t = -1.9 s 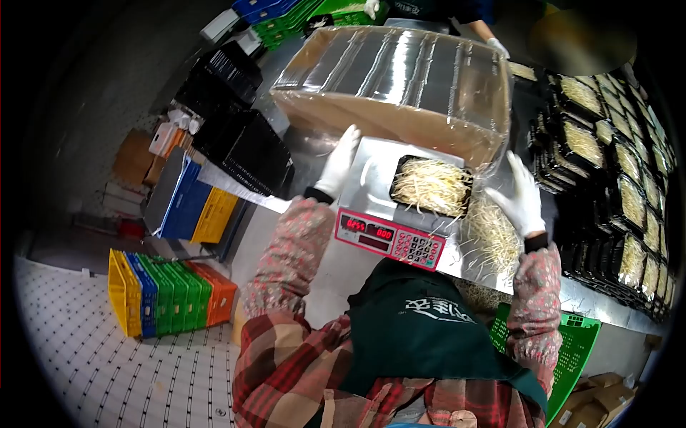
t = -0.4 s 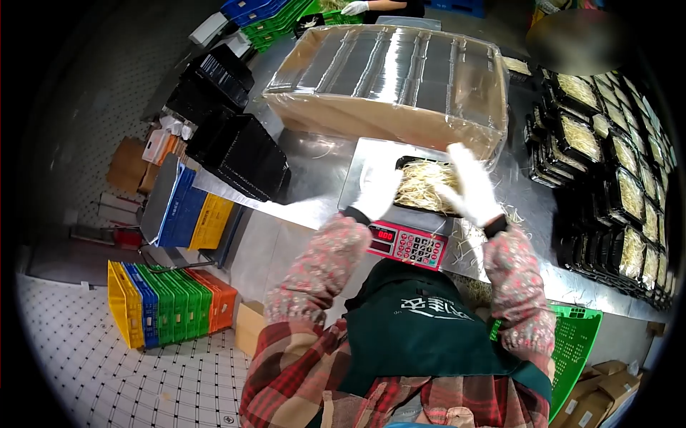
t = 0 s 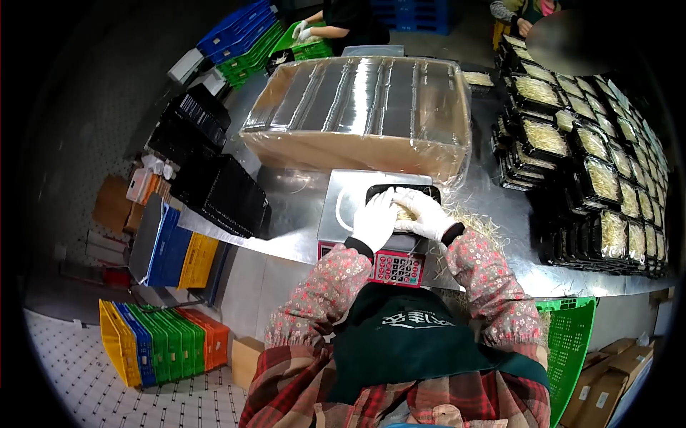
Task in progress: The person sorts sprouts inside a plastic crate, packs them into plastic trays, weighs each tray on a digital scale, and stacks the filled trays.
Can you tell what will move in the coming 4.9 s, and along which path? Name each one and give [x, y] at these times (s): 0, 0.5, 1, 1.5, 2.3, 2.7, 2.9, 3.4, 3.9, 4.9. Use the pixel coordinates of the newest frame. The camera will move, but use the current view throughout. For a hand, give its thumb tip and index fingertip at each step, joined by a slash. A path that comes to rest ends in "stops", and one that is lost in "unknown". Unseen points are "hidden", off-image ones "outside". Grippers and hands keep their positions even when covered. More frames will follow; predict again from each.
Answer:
clear plastic lid: hidden hidden hidden hidden [402, 132] [403, 200] [402, 206] [402, 210] [403, 206] [412, 218]
left hand: [393, 209]/[390, 192] [386, 206]/[379, 181] [416, 225]/[411, 189] [411, 203]/[409, 197] [366, 153]/[370, 142] [376, 212]/[381, 205] [372, 195]/[370, 189] [373, 193]/[375, 188] [371, 227]/[370, 226] [395, 229]/[399, 240]
right hand: [398, 221]/[395, 196] [466, 214]/[468, 202] [459, 209]/[461, 209] [400, 200]/[417, 185] [410, 178]/[396, 149] [442, 195]/[440, 178] [434, 190]/[434, 185] [427, 187]/[429, 191] [437, 224]/[442, 223] [422, 197]/[420, 196]

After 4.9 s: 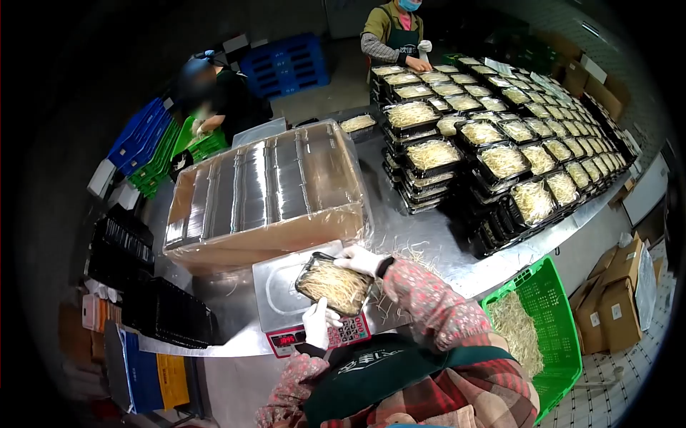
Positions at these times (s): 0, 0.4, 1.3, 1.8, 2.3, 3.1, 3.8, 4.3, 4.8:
black plastic tray of sprouts: [334, 285] [429, 140] stops
clear plastic lid: [334, 284] [428, 138] stops
black plastic tray: hidden hidden hidden hidden [140, 306] [190, 225] [401, 256] stops
left hand: [322, 300]/[330, 307] [332, 299]/[339, 295] [246, 337]/[249, 335] [183, 331]/[152, 331] [160, 315]/[161, 325] [199, 265]/[195, 261] outside/[523, 426] outside [561, 415]/[559, 414]
right hand: [335, 263]/[334, 262] [443, 145]/[448, 153] [394, 250]/[396, 236] [362, 274]/[360, 256] [381, 291]/[374, 284] [332, 286]/[336, 260] [501, 365]/[501, 354] [548, 380]/[549, 372] [535, 391]/[537, 384]

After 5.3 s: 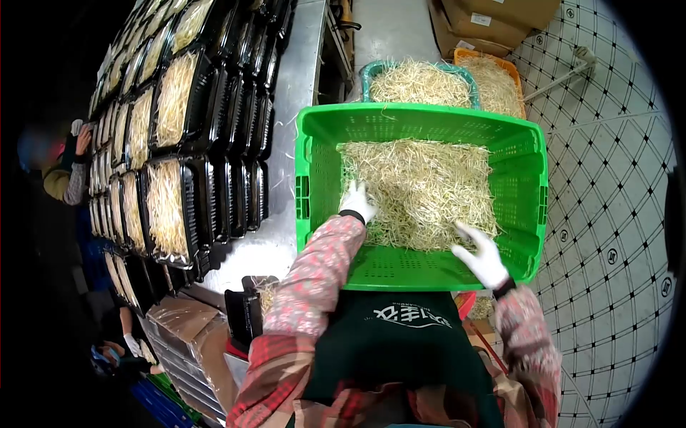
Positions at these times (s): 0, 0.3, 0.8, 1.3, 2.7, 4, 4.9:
left hand: [375, 209]/[361, 184] [369, 218]/[343, 193] [399, 188]/[392, 169] [394, 213]/[372, 211] [391, 191]/[390, 183] [399, 177]/[385, 175] [388, 167]/[376, 162]
right hand: [453, 249]/[460, 222] [408, 218]/[409, 180] [434, 181]/[439, 163] [435, 186]/[433, 173] [477, 186]/[475, 174] [423, 179]/[443, 176] [411, 167]/[425, 159]

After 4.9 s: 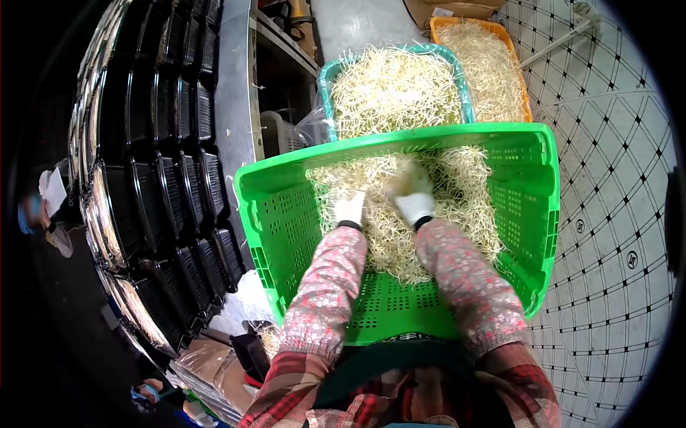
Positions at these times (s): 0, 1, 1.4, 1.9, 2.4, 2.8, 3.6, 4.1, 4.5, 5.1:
handful of bean sprouts: hidden hidden hidden hidden hidden hidden [442, 197] [406, 204] [396, 199] [395, 213]
left hand: [364, 191]/[350, 185] [363, 204]/[353, 189] [344, 190]/[338, 192] [341, 185]/[338, 180] [397, 251]/[390, 246] [397, 200]/[377, 171] [365, 247]/[360, 234] [385, 249]/[404, 222] [374, 229]/[379, 231] [369, 279]/[372, 259]
right hand: [388, 190]/[406, 174] [406, 201]/[410, 186] [434, 183]/[436, 175] [416, 176]/[422, 165] [394, 205]/[398, 179] [409, 186]/[421, 157] [453, 206]/[448, 191] [421, 208]/[423, 187] [388, 212]/[402, 173] [407, 229]/[411, 198]

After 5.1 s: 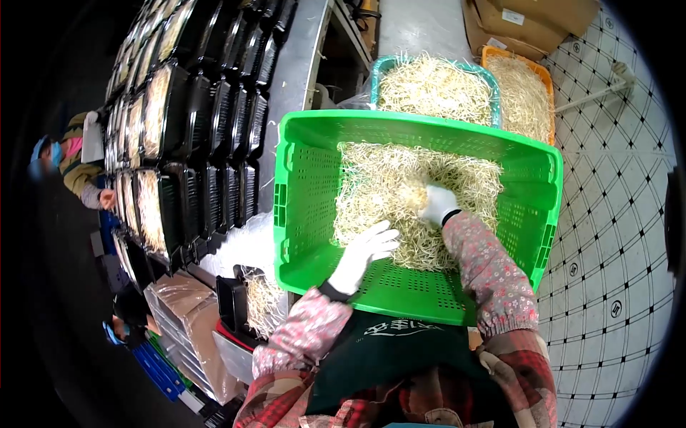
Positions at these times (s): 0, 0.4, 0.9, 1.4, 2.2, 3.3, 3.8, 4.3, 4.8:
black plastic tray: [232, 302] [232, 302] [236, 287] [202, 353] [229, 369] [226, 376] [226, 376] [225, 373] [218, 388]
handful of bean sprouts: [411, 197] [411, 209] [357, 225] [206, 358] [223, 382] [224, 385] [224, 385] [222, 374] [217, 390]
left hand: [376, 237]/[382, 224] [239, 327]/[234, 319] [236, 311]/[241, 311] [208, 365]/[192, 365] [230, 372]/[218, 370] [224, 407]/[219, 400] [230, 394]/[226, 388] [232, 371]/[219, 366] [231, 383]/[213, 380]
right hand: [417, 215]/[427, 190] [419, 215]/[421, 190] [382, 236]/[368, 200] [218, 347]/[208, 341] [235, 372]/[212, 365] [214, 318]/[212, 313] [223, 374]/[214, 372] [225, 358]/[222, 353] [192, 356]/[190, 351]

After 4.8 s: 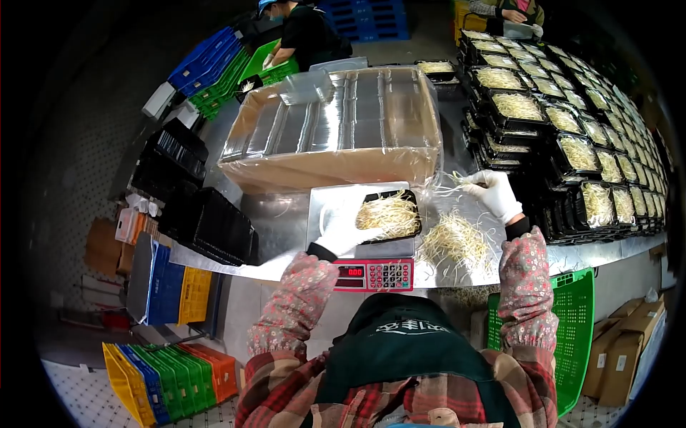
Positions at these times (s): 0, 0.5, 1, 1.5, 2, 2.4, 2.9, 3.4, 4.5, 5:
clear plastic lid: hidden hidden hidden hidden hidden hidden [409, 123] [333, 181] [402, 211] [378, 218]
left hand: [377, 229]/[369, 194] [341, 242]/[323, 208] [377, 236]/[365, 199] [386, 227]/[379, 221] [391, 219]/[387, 206] [388, 225]/[378, 196] [316, 237]/[308, 223] [286, 195]/[285, 182] [369, 210]/[373, 201] [343, 208]/[343, 204]
right hand: [462, 190]/[462, 185] [421, 190]/[418, 182] [384, 210]/[380, 190] [376, 211]/[380, 204] [382, 208]/[390, 192] [400, 134]/[402, 124] [408, 109]/[408, 107] [388, 213]/[380, 206] [436, 199]/[429, 191] [400, 196]/[400, 193]

